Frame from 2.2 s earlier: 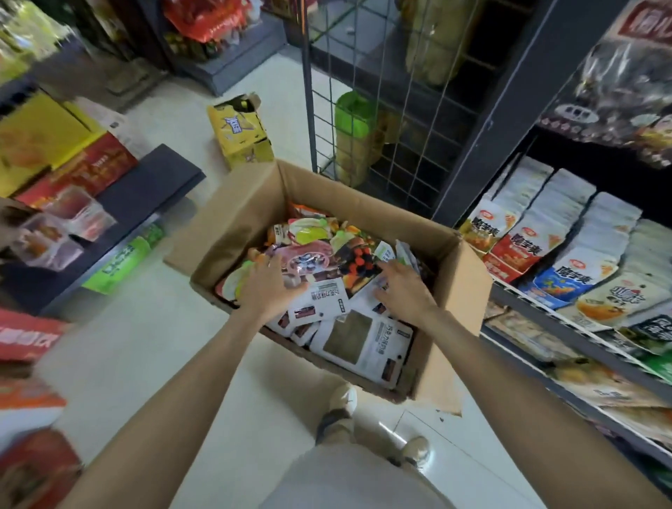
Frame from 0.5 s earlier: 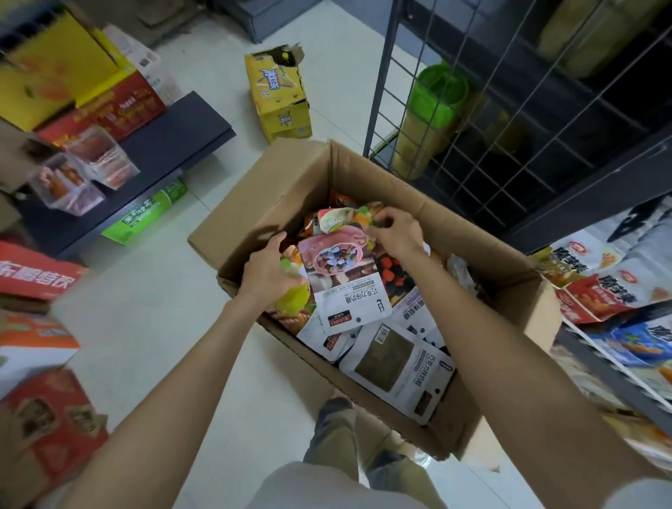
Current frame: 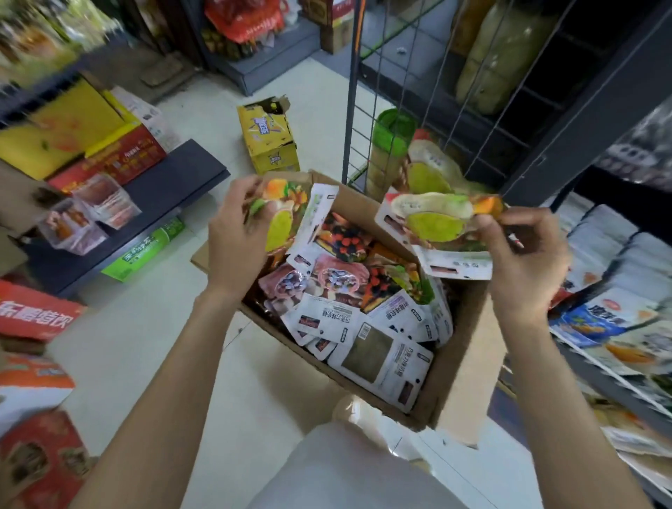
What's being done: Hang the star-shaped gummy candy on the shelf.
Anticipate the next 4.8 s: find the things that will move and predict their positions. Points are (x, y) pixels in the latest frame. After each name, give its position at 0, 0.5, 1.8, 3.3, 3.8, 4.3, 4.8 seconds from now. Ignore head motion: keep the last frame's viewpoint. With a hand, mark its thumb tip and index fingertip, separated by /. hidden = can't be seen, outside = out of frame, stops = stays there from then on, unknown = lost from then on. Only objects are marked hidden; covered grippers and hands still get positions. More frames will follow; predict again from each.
green and white star gummy packet: (288, 216) (500, 302) outside outside outside outside outside
green and white star gummy packet: (443, 231) (626, 368) outside hidden hidden hidden hidden
green and white star gummy packet: (422, 180) (588, 250) outside outside outside outside outside
left hand: (273, 200)/(267, 185) (524, 306)/(498, 248) outside outside outside outside outside
right hand: (482, 213)/(494, 218) (621, 301)/(646, 320) outside outside outside outside outside

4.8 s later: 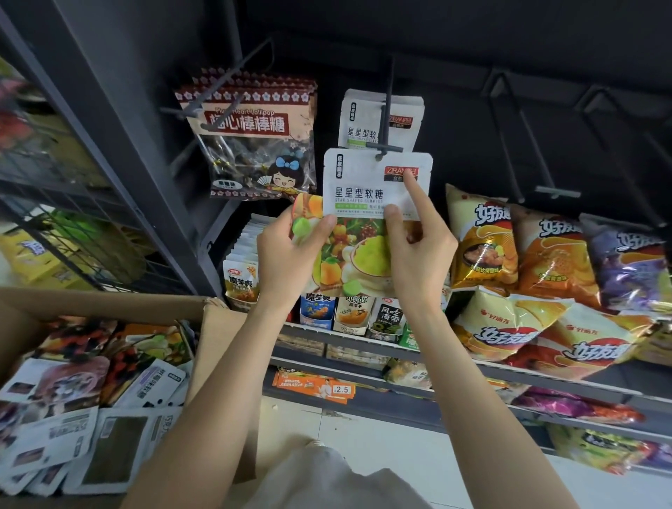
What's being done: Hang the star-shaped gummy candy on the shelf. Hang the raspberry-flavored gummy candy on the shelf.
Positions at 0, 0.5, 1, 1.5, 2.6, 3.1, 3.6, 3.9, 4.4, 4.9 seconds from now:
green and white star gummy packet: (313, 239) (325, 214) (349, 242) (378, 227) (377, 156) stops
green and white star gummy packet: (373, 220) (381, 159) (377, 140) (377, 140) hidden hidden hidden hidden hidden hidden
left hand: (333, 213)/(328, 212) (326, 182)/(306, 187) (306, 248)/(296, 233) (353, 228)/(333, 192) (361, 177)/(346, 119) (217, 338)/(230, 327) (65, 431)/(55, 402) (71, 403)/(42, 377) (89, 412)/(58, 374) (96, 413)/(65, 377)
right hand: (395, 205)/(411, 170) (384, 153)/(409, 116) (385, 269)/(386, 251) (420, 210)/(443, 184) (388, 176)/(414, 124) (326, 309)/(325, 300) (154, 389)/(138, 378) (128, 392)/(142, 349) (152, 347)/(177, 332) (185, 331)/(201, 329)

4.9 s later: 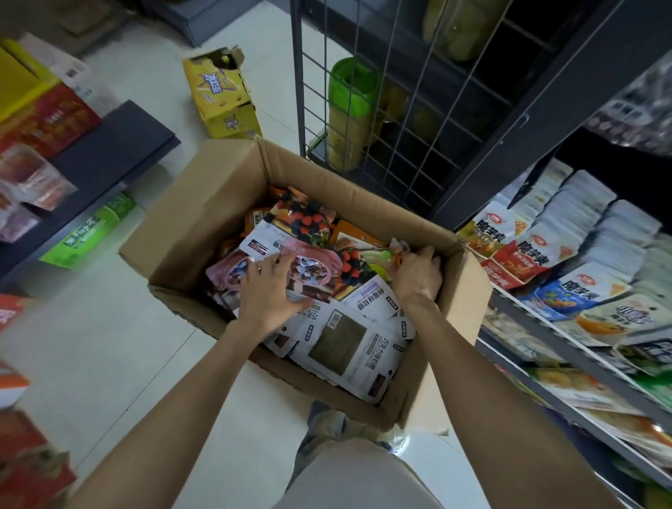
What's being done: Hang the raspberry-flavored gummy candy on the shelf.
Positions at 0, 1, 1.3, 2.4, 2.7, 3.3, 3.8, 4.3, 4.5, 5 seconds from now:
green and white star gummy packet: (374, 262) (370, 261) (375, 230) (583, 366) outside outside outside outside outside outside
green and white star gummy packet: (399, 257) (397, 264) (449, 240) outside outside outside outside outside outside outside
raspberry gummy packet with berry picture: hidden (405, 269) (437, 294) outside outside outside outside outside outside outside
left hand: (313, 299)/(289, 251) (376, 257)/(373, 245) (360, 195)/(350, 190) (660, 420)/(618, 347) outside outside outside outside outside outside
right hand: (401, 255)/(410, 257) (408, 288)/(402, 276) (472, 282)/(464, 262) outside outside outside outside outside outside outside

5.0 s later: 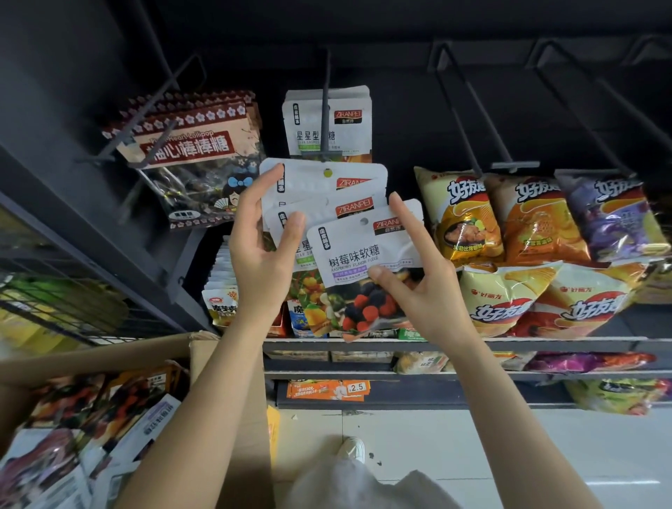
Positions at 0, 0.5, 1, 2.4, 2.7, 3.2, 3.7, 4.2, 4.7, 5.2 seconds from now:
green and white star gummy packet: (315, 189) (325, 151) (325, 146) hidden hidden hidden hidden hidden hidden hidden
green and white star gummy packet: (308, 257) (314, 221) (311, 251) (308, 194) (327, 159) (321, 125) (321, 125) hidden hidden hidden
raspberry gummy packet with berry picture: (373, 269) (366, 227) (381, 268) (361, 197) (392, 211) (332, 219) (331, 189) (329, 149) stops
left hand: (300, 208)/(281, 166) (313, 166)/(290, 129) (305, 230)/(271, 202) (306, 163)/(301, 130) (305, 161)/(300, 124) (307, 219)/(257, 169) (311, 190)/(291, 140) (310, 227)/(295, 195) outside (33, 472)/(32, 449)
right hand: (372, 266)/(396, 196) (367, 222)/(391, 159) (380, 269)/(411, 200) (362, 191)/(367, 134) (388, 213)/(396, 157) (334, 216)/(349, 156) (342, 191)/(351, 139) (352, 233)/(349, 210) (240, 439)/(217, 443) (123, 426)/(140, 400)

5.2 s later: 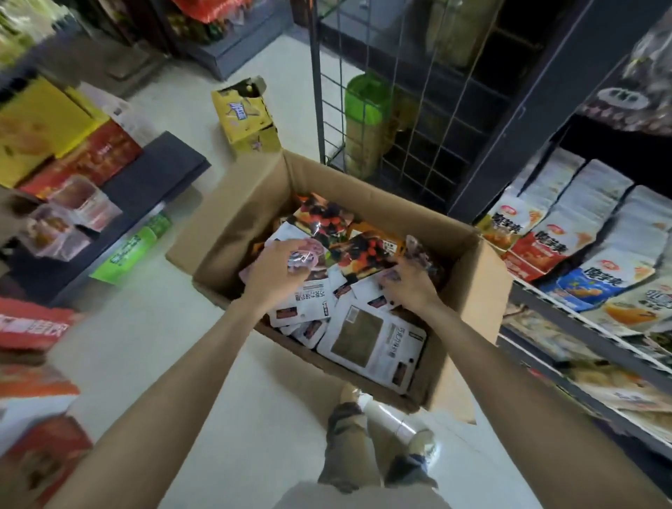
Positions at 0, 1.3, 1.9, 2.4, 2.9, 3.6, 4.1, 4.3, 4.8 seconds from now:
raspberry gummy packet with berry picture: (317, 222) (500, 302) outside outside outside outside outside stops
raspberry gummy packet with berry picture: (368, 268) (542, 309) outside outside outside outside outside outside outside
left hand: (311, 265)/(309, 246) (578, 274)/(559, 261) outside outside outside outside outside outside outside
right hand: (378, 274)/(386, 258) (599, 284)/(604, 264) outside outside outside outside outside outside outside

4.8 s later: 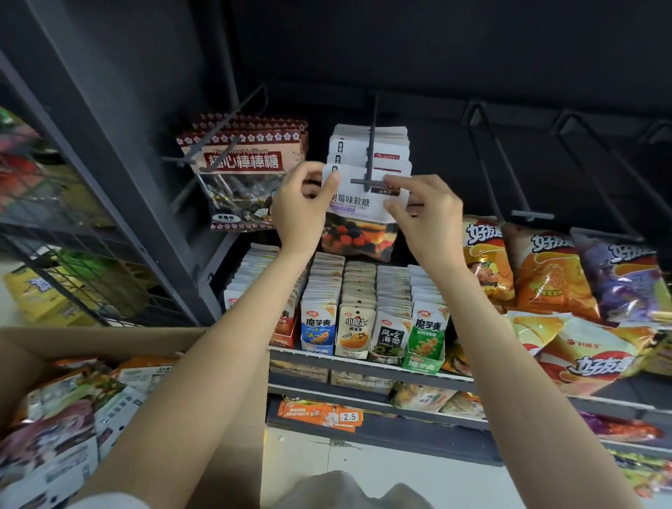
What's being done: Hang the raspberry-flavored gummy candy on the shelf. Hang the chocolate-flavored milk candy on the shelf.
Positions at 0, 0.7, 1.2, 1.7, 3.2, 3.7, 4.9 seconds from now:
raspberry gummy packet with berry picture: (363, 213) (363, 195) stops
pink and white chocolate milk candy packet: (47, 457) (47, 457) (47, 457) (47, 457) (69, 390) (98, 425) (338, 341)
pink and white chocolate milk candy packet: hidden hidden hidden outside (7, 462) outside (288, 332)
green and white star gummy packet: (103, 404) (103, 404) (103, 404) (103, 404) (107, 341) (130, 365) (387, 279)
left hand: (336, 170)/(327, 172) (255, 258)/(266, 261) (46, 501)/(47, 486) (46, 446)/(24, 419) (16, 434)/(8, 434) (30, 335)/(37, 338) (305, 322)/(298, 302)
right hand: (388, 198)/(387, 175) (373, 274)/(369, 264) (197, 417)/(183, 413) (92, 420)/(118, 381) (135, 367)/(138, 349) (166, 377)/(159, 354) (419, 309)/(416, 291)

